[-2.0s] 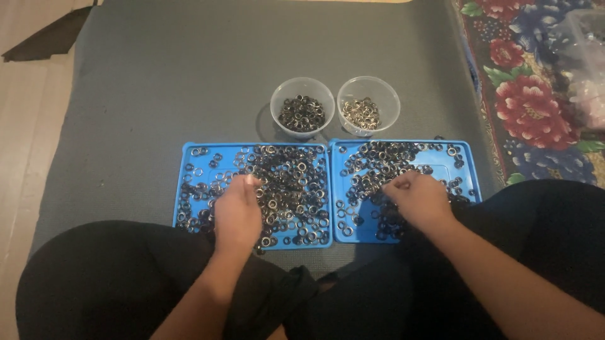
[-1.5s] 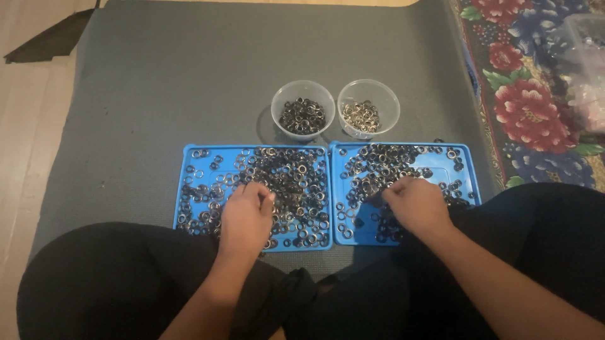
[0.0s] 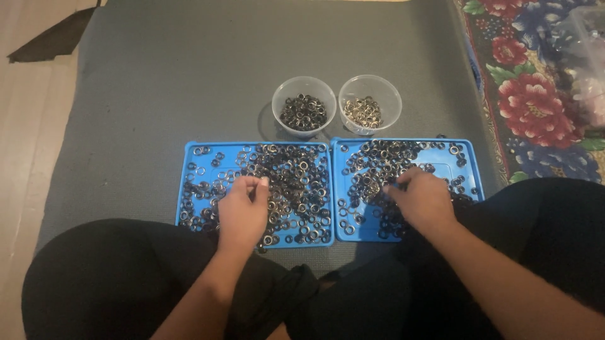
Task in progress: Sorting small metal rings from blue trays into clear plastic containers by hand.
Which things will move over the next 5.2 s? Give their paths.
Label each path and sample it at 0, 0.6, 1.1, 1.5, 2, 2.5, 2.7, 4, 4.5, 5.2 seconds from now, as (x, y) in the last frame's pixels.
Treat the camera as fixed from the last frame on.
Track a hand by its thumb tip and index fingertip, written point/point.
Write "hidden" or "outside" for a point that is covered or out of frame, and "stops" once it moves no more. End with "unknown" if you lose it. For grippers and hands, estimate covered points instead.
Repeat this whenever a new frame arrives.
bunch of small dark metal rings: (252, 194) (254, 196) (255, 197) (269, 200) (276, 200) (278, 201) (279, 200) (282, 194) (290, 118) hidden
bunch of small dark metal rings: (401, 187) (400, 188) (399, 190) (398, 191) (402, 188) (400, 182) (398, 188) (384, 186) (385, 188) (387, 182)
left hand: (267, 182)/(263, 188) (264, 189)/(272, 192) (265, 189)/(272, 188) (281, 196)/(281, 197) (287, 200)/(281, 201) (289, 204)/(279, 194) (285, 208)/(279, 202) (293, 198)/(291, 194) (297, 120)/(297, 116) (283, 188)/(279, 186)
right hand: (393, 190)/(401, 185) (397, 185)/(402, 187) (392, 181)/(399, 183) (392, 176)/(388, 180) (400, 172)/(393, 182) (387, 182)/(390, 188) (385, 195)/(390, 188) (378, 191)/(372, 184) (375, 195)/(371, 186) (378, 188)/(375, 180)

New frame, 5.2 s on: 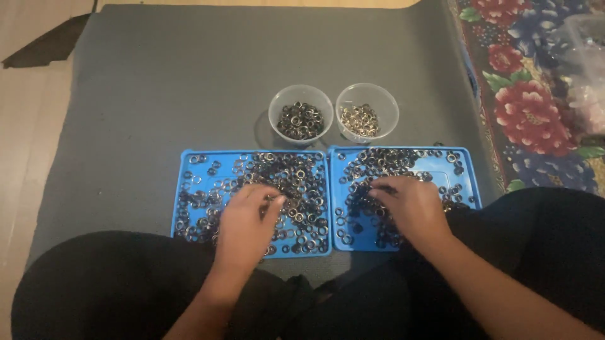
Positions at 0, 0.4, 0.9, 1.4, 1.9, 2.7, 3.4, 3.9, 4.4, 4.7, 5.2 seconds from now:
bunch of small dark metal rings: (386, 191) (388, 191) (325, 98) (320, 95) hidden hidden hidden hidden hidden hidden hidden
left hand: (281, 197)/(277, 194) (285, 207)/(279, 203) (281, 207)/(278, 202) (278, 207)/(278, 200) (286, 212)/(281, 206) (287, 214)/(290, 209) (280, 210)/(290, 203) (292, 212)/(287, 206) (281, 211)/(284, 205) (283, 211)/(281, 206) (266, 205)/(276, 205)
right hand: (377, 197)/(373, 189) (380, 193)/(378, 186) (309, 110)/(310, 102) (308, 103)/(309, 94) (360, 191)/(362, 187) (383, 211)/(383, 206) (384, 212)/(384, 204) (381, 207)/(387, 200) (381, 210)/(388, 204) (382, 213)/(389, 208) (384, 208)/(392, 202)

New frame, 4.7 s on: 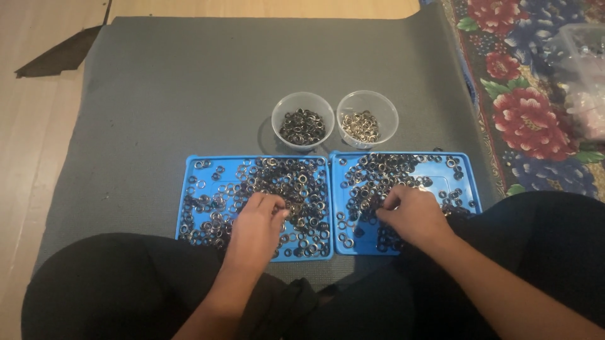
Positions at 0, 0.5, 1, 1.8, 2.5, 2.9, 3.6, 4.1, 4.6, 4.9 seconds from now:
left hand: (284, 213)/(282, 207) (267, 206)/(277, 206) (266, 210)/(278, 207) (279, 218)/(277, 211) (271, 206)/(275, 203) (270, 207)/(277, 202) (278, 206)/(275, 204) stops
right hand: (381, 213)/(388, 209) (383, 209)/(390, 203) (383, 214)/(389, 208) (384, 215)/(390, 209) (388, 207)/(392, 202) (388, 207)/(391, 200) (390, 212)/(395, 208) (388, 200)/(390, 201) (380, 209)/(384, 206) (388, 205)/(389, 201)

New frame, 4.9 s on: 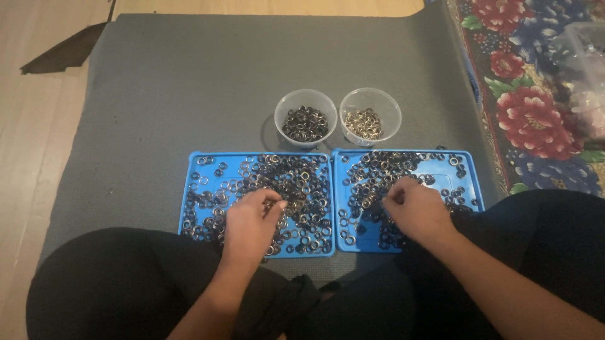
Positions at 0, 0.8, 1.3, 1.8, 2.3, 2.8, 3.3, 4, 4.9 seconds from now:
left hand: (284, 204)/(277, 200) (284, 198)/(277, 203) (285, 201)/(277, 207) (284, 204)/(270, 203) (274, 195)/(269, 199) (265, 198)/(271, 197) (281, 198)/(271, 213) (278, 211)/(267, 210) (272, 196)/(269, 204)
right hand: (390, 203)/(391, 199) (389, 198)/(390, 193) (393, 198)/(395, 194) (394, 197)/(394, 195) (401, 181)/(392, 193) (376, 203)/(389, 195) (386, 199)/(392, 200) stops

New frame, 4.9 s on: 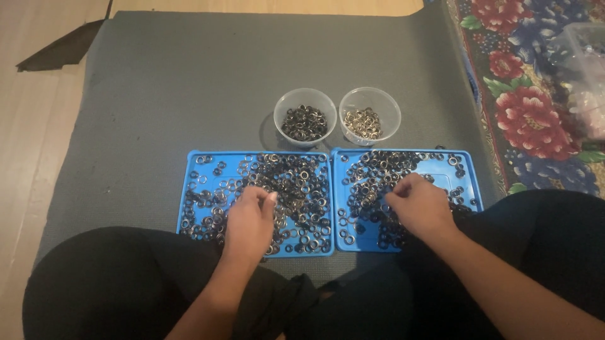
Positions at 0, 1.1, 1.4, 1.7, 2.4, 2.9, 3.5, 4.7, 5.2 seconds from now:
left hand: (271, 195)/(269, 203) (270, 192)/(267, 194) (265, 193)/(267, 193) (272, 191)/(270, 202) (281, 209)/(278, 210) (268, 202)/(261, 204) (285, 217)/(279, 211) (261, 190)/(261, 189) (252, 193)/(261, 193)
right hand: (391, 199)/(395, 193) (383, 190)/(388, 207) (378, 192)/(383, 207) (374, 216)/(382, 205) (385, 198)/(391, 187) (386, 201)/(391, 197) (376, 212)/(376, 208) (368, 217)/(367, 207) (379, 195)/(379, 201)

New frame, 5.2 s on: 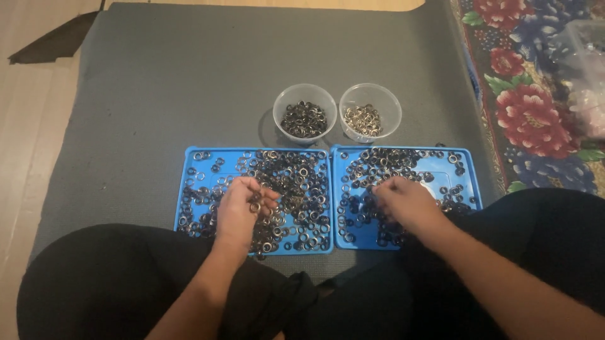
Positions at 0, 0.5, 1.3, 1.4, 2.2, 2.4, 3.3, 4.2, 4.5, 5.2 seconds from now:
bunch of small dark metal rings: (256, 201) (271, 205) hidden hidden hidden hidden hidden hidden hidden hidden
bunch of small dark metal rings: hidden (389, 194) hidden hidden hidden hidden hidden hidden (378, 204) (387, 200)
left hand: (250, 190)/(259, 189) (275, 200)/(276, 195) (273, 190)/(274, 195) (272, 189)/(274, 194) (300, 211)/(291, 190) (296, 212)/(285, 206) (297, 212)/(289, 210) (299, 216)/(289, 214) (285, 200)/(276, 195) (243, 183)/(248, 188)
right hand: (377, 193)/(377, 198) (371, 191)/(379, 198) (380, 190)/(388, 191) (372, 193)/(385, 185) (372, 208)/(377, 205) (374, 193)/(378, 198) (363, 217)/(367, 214) (357, 225)/(358, 215) (363, 208)/(367, 205) (379, 185)/(372, 185)

